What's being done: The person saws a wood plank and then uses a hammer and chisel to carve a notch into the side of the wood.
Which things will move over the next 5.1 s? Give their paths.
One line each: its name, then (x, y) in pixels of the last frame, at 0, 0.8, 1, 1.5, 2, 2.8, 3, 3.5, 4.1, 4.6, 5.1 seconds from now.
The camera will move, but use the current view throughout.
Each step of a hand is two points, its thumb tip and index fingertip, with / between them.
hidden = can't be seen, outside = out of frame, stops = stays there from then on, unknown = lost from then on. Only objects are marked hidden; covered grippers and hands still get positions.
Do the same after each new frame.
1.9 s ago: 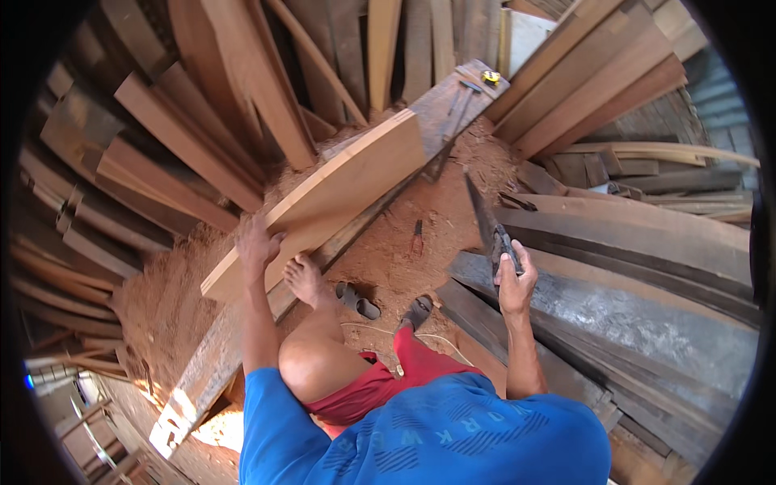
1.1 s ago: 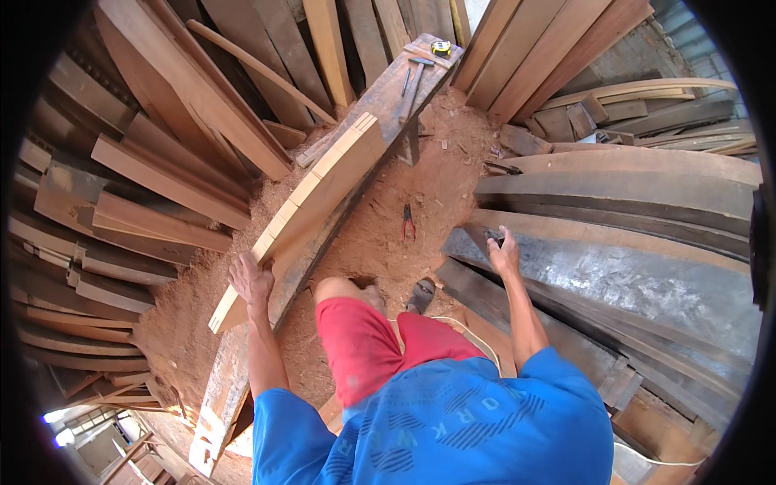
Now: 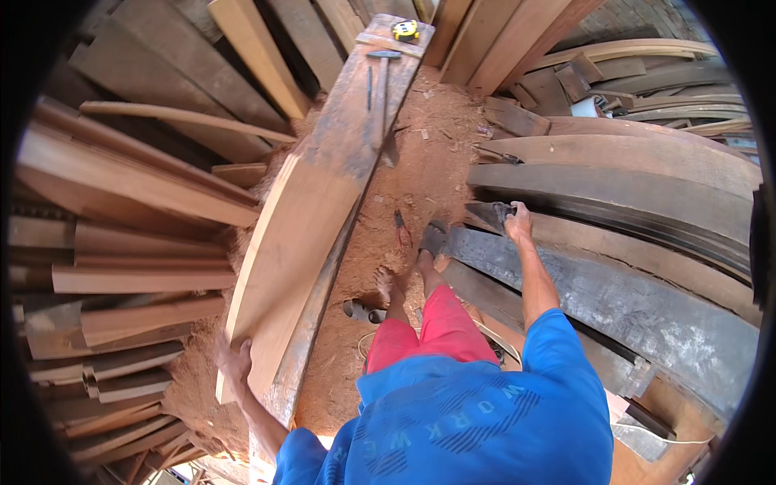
wide light-brown wooden plank: (285, 261) (280, 294) (282, 293) (274, 314) (295, 268) (276, 284) (275, 273) (274, 276) (274, 272) (272, 275) (270, 279)
dark wide-bladed hand saw: (491, 215) (504, 213) (503, 209) (511, 211) stops
narrow backsaw with black handle: (500, 155) (500, 155) (500, 155) (499, 158) (483, 157) (420, 268) (430, 320) (393, 325) (293, 332) (286, 309) (284, 315)
left hand: (247, 345)/(221, 332) (252, 371)/(227, 358) (251, 371)/(226, 357) (251, 388)/(226, 373) (274, 348)/(253, 342) (270, 303)/(246, 292) (266, 288)/(239, 278) (255, 290)/(237, 276) (252, 278)/(240, 267) stops
right hand: (508, 214)/(510, 202) (533, 229)/(539, 218) (529, 214)/(536, 206) (515, 173)/(518, 166) (503, 170)/(507, 172) (456, 306)/(453, 289) (465, 328)/(466, 309) (440, 327)/(440, 314) (365, 376)/(351, 339) (336, 337)/(326, 312) (334, 338)/(323, 320)

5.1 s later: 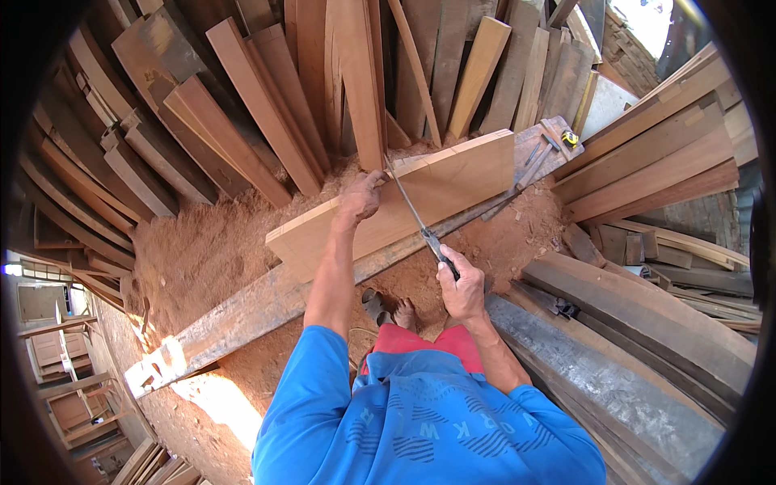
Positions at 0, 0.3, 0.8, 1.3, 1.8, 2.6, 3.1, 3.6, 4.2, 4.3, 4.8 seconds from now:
narrow backsaw with black handle: (420, 223) (419, 224) (449, 213) (455, 213) (435, 218) (438, 209) (434, 211) (430, 215) (425, 201) (431, 214) (420, 195)
left hand: (376, 190)/(381, 179) (376, 188)/(382, 178) (377, 188)/(386, 175) (375, 186)/(381, 175) (380, 190)/(382, 176) (387, 190)/(387, 177) (388, 185)/(389, 175) (387, 181)/(389, 173) (390, 184)/(393, 174) stops
right hand: (442, 266)/(442, 249) (444, 268)/(444, 251) (468, 261)/(471, 243) (473, 263)/(476, 244) (458, 265)/(460, 247) (459, 254)/(461, 238) (458, 257)/(461, 238) (455, 255)/(456, 236) (451, 239)/(450, 225) (451, 248)/(451, 233) (441, 230)/(438, 214)

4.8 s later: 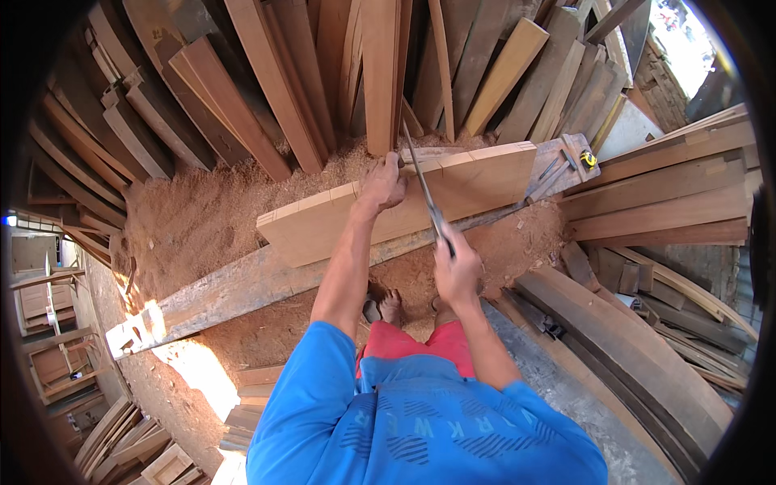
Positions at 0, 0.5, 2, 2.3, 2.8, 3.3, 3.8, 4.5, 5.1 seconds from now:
narrow backsaw with black handle: (428, 198) (422, 175) (428, 181) (419, 192) (401, 189) (419, 192) (424, 191) (424, 185) (411, 167)
left hand: (403, 180)/(395, 164) (405, 203)/(384, 176) (384, 218)/(372, 192) (361, 229)/(356, 202) (376, 346)/(364, 332) (346, 368)/(346, 361) (376, 233)/(368, 199) (386, 176)/(366, 163) (386, 177)/(369, 164)
right hand: (445, 238)/(445, 221) (439, 221)/(440, 203) (441, 223)/(445, 208) (435, 235)/(439, 219) (421, 229)/(427, 212) (425, 223)/(431, 205) (435, 229)/(442, 212) (441, 231)/(445, 215) (428, 203)/(431, 192)

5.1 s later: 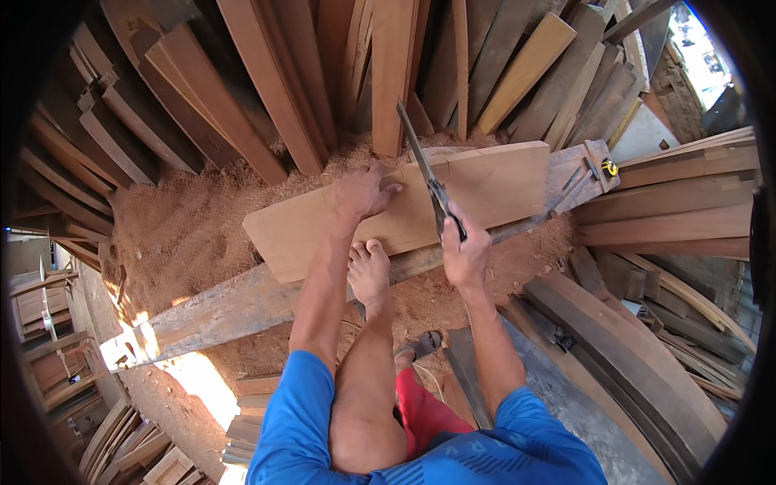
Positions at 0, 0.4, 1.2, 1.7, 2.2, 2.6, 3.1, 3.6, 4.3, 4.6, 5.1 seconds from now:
narrow backsaw with black handle: (430, 179) (432, 197) (443, 240) (438, 235) (434, 211) (443, 246) (440, 233) (438, 222) (421, 164) (427, 184) (430, 181)
left hand: (397, 187)/(376, 171) (392, 190)/(373, 169) (386, 200)/(367, 171) (386, 198)/(369, 170) (393, 202)/(374, 174) (389, 201)/(370, 174) (390, 201)/(368, 176) (392, 201)/(374, 171) stops
right hand: (451, 224)/(453, 210) (451, 235)/(451, 219) (463, 277)/(463, 259) (456, 268)/(458, 252) (454, 241)/(453, 226) (460, 271)/(460, 254) (457, 261)/(455, 243) (456, 258)/(458, 240) (440, 214)/(440, 198) (448, 227)/(448, 211) (450, 226)/(451, 210)

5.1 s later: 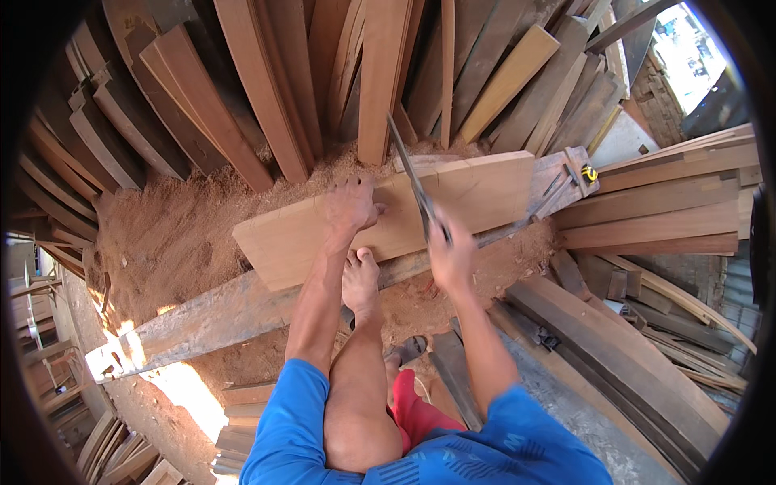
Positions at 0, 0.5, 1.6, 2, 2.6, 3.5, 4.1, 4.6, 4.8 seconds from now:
narrow backsaw with black handle: (417, 188) (410, 169) (411, 156) (408, 159) (409, 158) (410, 166) (409, 190) (419, 220) (414, 198)
right hand: (437, 230)/(437, 215) (429, 214)/(430, 199) (426, 198)/(426, 188) (427, 210)/(427, 197) (423, 195)/(422, 183) (427, 204)/(428, 189) (429, 227)/(430, 211) (435, 260)/(435, 241) (434, 246)/(435, 228)

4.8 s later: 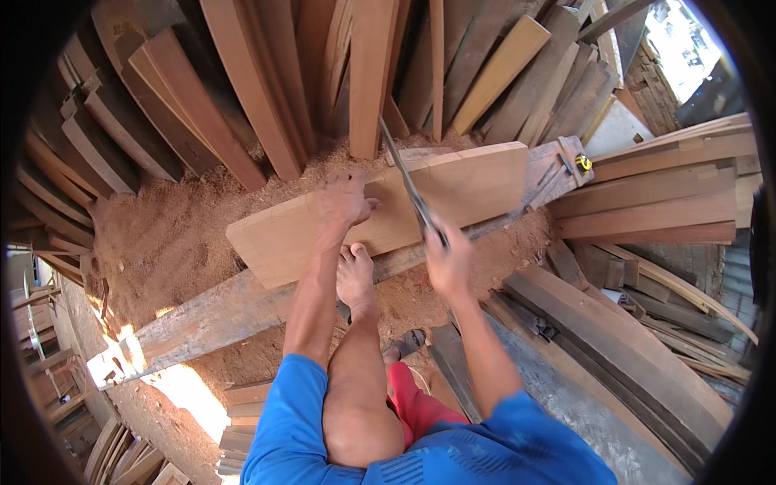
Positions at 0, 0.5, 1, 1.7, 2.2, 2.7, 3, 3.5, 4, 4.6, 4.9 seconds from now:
narrow backsaw with black handle: (411, 190) (417, 188) (416, 191) (426, 234) (427, 233) (445, 201) (419, 204) (416, 207) (407, 177) (446, 241) (451, 226)
left hand: (376, 203)/(358, 175) (391, 210)/(365, 183) (389, 208)/(364, 181) (385, 209)/(358, 176) (386, 204)/(362, 173) (383, 197)/(359, 167) (374, 169)/(359, 163) (374, 175)/(359, 169) (371, 186)/(357, 170) (342, 184)/(342, 165) (341, 194)/(342, 181)
right hand: (431, 238)/(433, 220) (435, 234)/(434, 213) (433, 230)/(430, 211) (443, 283)/(443, 264) (443, 276)/(443, 257) (459, 265)/(463, 242) (440, 253)/(443, 234) (435, 249)/(437, 230) (428, 219)/(428, 204) (472, 309)/(477, 286) (465, 293)/(475, 264)

